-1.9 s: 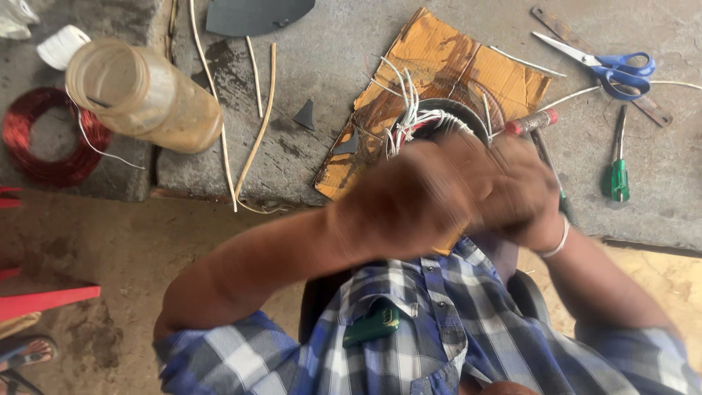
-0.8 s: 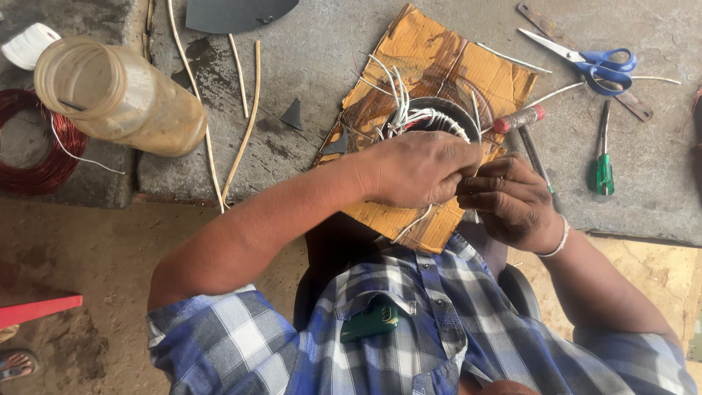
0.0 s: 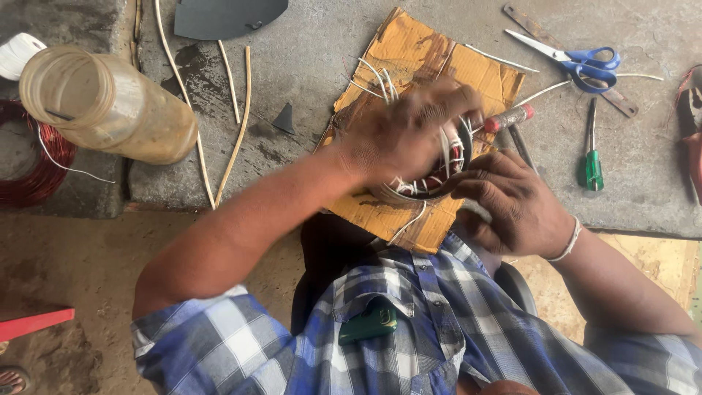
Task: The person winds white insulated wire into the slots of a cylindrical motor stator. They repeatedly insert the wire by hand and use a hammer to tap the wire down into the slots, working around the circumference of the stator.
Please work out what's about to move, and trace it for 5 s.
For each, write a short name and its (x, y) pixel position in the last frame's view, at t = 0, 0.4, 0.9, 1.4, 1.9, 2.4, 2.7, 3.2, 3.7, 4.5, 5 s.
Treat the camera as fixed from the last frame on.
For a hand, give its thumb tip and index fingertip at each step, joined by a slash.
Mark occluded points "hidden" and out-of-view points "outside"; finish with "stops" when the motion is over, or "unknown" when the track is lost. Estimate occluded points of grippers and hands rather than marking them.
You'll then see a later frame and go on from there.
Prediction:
red-tipped mallet hammer: (524, 154) (524, 154) (524, 154) (524, 154) (524, 154) (524, 154) (527, 157) (528, 160) (524, 212) (532, 209) (615, 164)
white binding string: (448, 154) (467, 180) (491, 213) (461, 165) (453, 140) (472, 135) (484, 131) (463, 145) (453, 131) (448, 127) hidden
left hand: (433, 106)/(474, 95) (527, 172)/(535, 162) (436, 161)/(431, 156) (457, 148)/(468, 126) (447, 114)/(460, 100) (471, 149)/(508, 137) (470, 164)/(474, 113) (435, 157)/(450, 144) (443, 135)/(451, 117) (434, 124)/(441, 102) (515, 141)/(521, 145)
right hand: (465, 207)/(459, 188) (477, 175)/(467, 145) (469, 193)/(461, 185) (476, 195)/(457, 187) (474, 213)/(463, 190) (457, 168)/(457, 146) (493, 122)/(487, 126) (506, 173)/(535, 136) (543, 227)/(535, 217) (532, 216)/(525, 198) (597, 183)/(583, 157)

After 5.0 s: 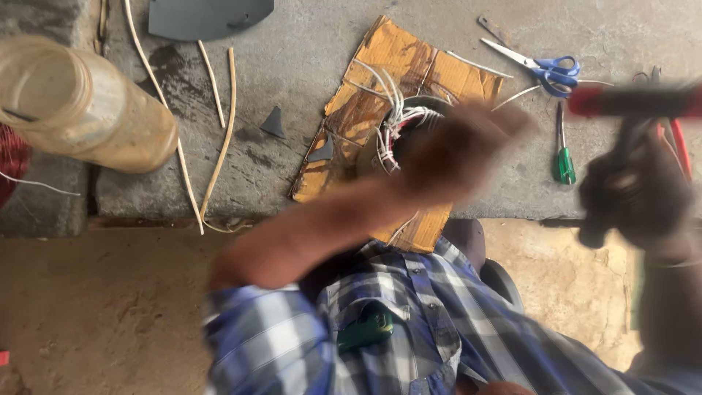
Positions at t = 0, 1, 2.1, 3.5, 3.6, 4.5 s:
red-tipped mallet hammer: (623, 148) (508, 162) (522, 175) (528, 152) stops
cylindrical motor stator: (411, 145) (429, 166) (432, 171) (443, 139) (441, 138) (415, 126)
left hand: (513, 137)/(518, 140) (499, 170)/(503, 162) (509, 185)/(499, 181) (457, 196)/(459, 181) (440, 182)/(441, 167) (417, 182)/(404, 168)
right hand: (584, 173)/(572, 150) (539, 192)/(502, 162) (556, 215)/(518, 180) (475, 87)/(422, 71) (469, 87)/(403, 91) (448, 160)/(448, 160)

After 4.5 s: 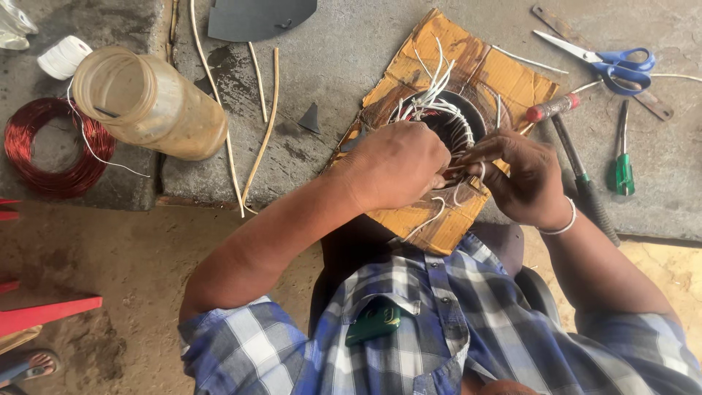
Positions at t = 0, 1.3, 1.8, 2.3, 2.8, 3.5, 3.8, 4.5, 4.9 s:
red-tipped mallet hammer: (574, 161) (574, 161) (574, 161) (574, 161) (574, 161) (574, 161) (574, 161) (569, 151) (567, 145)
white binding string: (478, 176) (484, 137) (430, 152) (469, 185) (505, 215) (464, 146) (449, 129) (520, 109) (481, 185)
left hand: (439, 184)/(428, 169) (473, 146)/(484, 127) (478, 87)/(508, 58) (537, 158)/(588, 132) (450, 150)/(448, 145) (442, 109)/(461, 85) (444, 95)/(465, 69) (500, 138)/(503, 141) (460, 155)/(446, 164)
right hand: (474, 164)/(473, 164) (472, 195)/(470, 169) (472, 208)/(475, 162) (482, 179)/(475, 149) (498, 179)/(485, 183) (476, 196)/(481, 178) (473, 195)/(478, 167) (511, 114)/(512, 124) (548, 149)/(565, 129)

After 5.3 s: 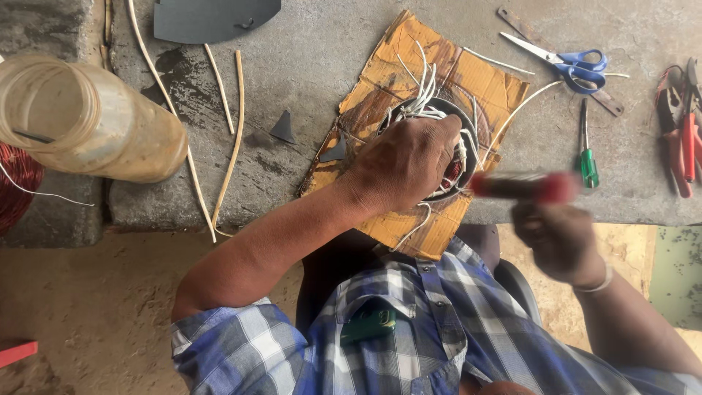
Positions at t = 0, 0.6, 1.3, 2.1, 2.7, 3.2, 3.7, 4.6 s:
red-tipped mallet hammer: (531, 208) (522, 202) (622, 166) (504, 153) (475, 139) (508, 126) (510, 147) (520, 164)
white binding string: (472, 148) (461, 138) (477, 159) (490, 177) (486, 177) (484, 177) (481, 177) (456, 179)
left hand: (456, 143)/(447, 142) (449, 135)/(440, 142) (470, 150)/(484, 133) (521, 188)/(514, 180) (523, 191)/(518, 174) (520, 195)/(515, 181) (514, 194)/(505, 187) (505, 190)/(499, 183)
right hand: (529, 215)/(519, 209) (515, 211)/(500, 199) (589, 184)/(585, 170) (545, 183)/(497, 166) (514, 155)/(461, 139) (537, 147)/(498, 127) (537, 171)/(486, 153) (519, 182)/(503, 162)

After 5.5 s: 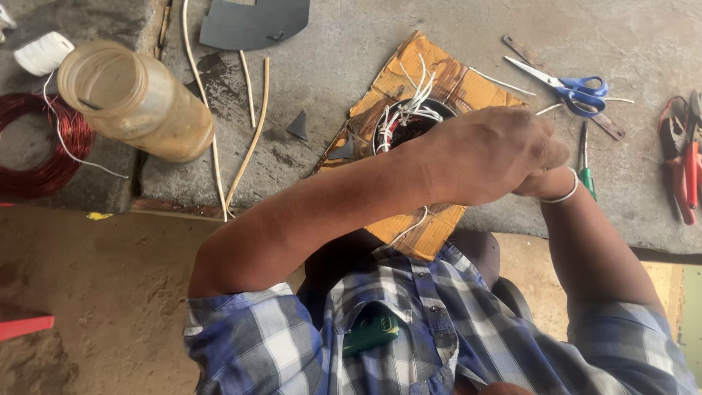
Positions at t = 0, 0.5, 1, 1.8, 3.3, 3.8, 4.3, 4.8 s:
red-tipped mallet hammer: (544, 182) (578, 201) stops
white binding string: (486, 187) (509, 189) (455, 175) (460, 185) (524, 172) (486, 183) (434, 147) (442, 140)
left hand: (539, 161)/(547, 155) (433, 152)/(422, 147) (439, 153)/(434, 143) (447, 157)/(454, 134) (423, 144)/(420, 147) (452, 147)/(451, 132) (433, 160)/(432, 126) (498, 159)/(511, 118)
right hand: (479, 162)/(477, 153) (467, 162)/(468, 164) (474, 166)/(463, 166) (474, 173)/(460, 165) (474, 156)/(460, 152) (471, 172)/(457, 156) (460, 174)/(454, 162) (436, 163)/(440, 140)

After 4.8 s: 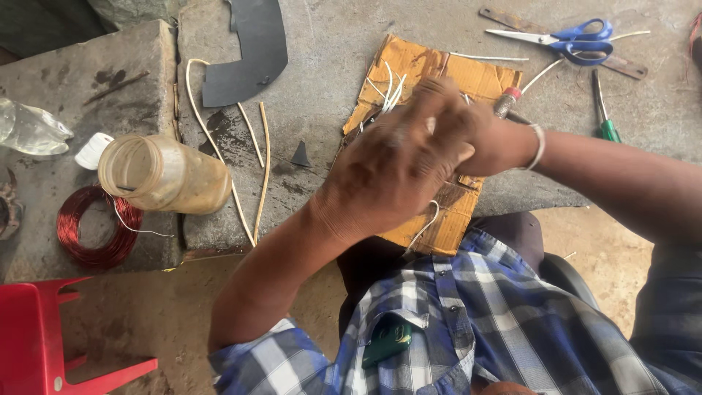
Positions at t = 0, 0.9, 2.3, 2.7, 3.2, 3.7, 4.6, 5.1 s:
red-tipped mallet hammer: (516, 116) (551, 124) (510, 144) (511, 97) (455, 104) (445, 142) (506, 102) (547, 81)
white binding string: (420, 141) (431, 125) (423, 111) (469, 142) (490, 140) (490, 140) (490, 138) (460, 160)
left hand: (462, 152)/(462, 110) (421, 135)/(418, 128) (412, 116)/(413, 117) (535, 141)/(529, 136) (522, 146)/(505, 134) (520, 155)/(503, 142) (522, 157)/(509, 148) (455, 156)/(468, 142)
right hand: (427, 161)/(424, 138) (549, 142)/(553, 116) (520, 164)/(506, 152) (530, 111)/(488, 106) (447, 115)/(409, 117) (468, 142)/(404, 149) (521, 107)/(478, 104) (545, 98)/(537, 73)

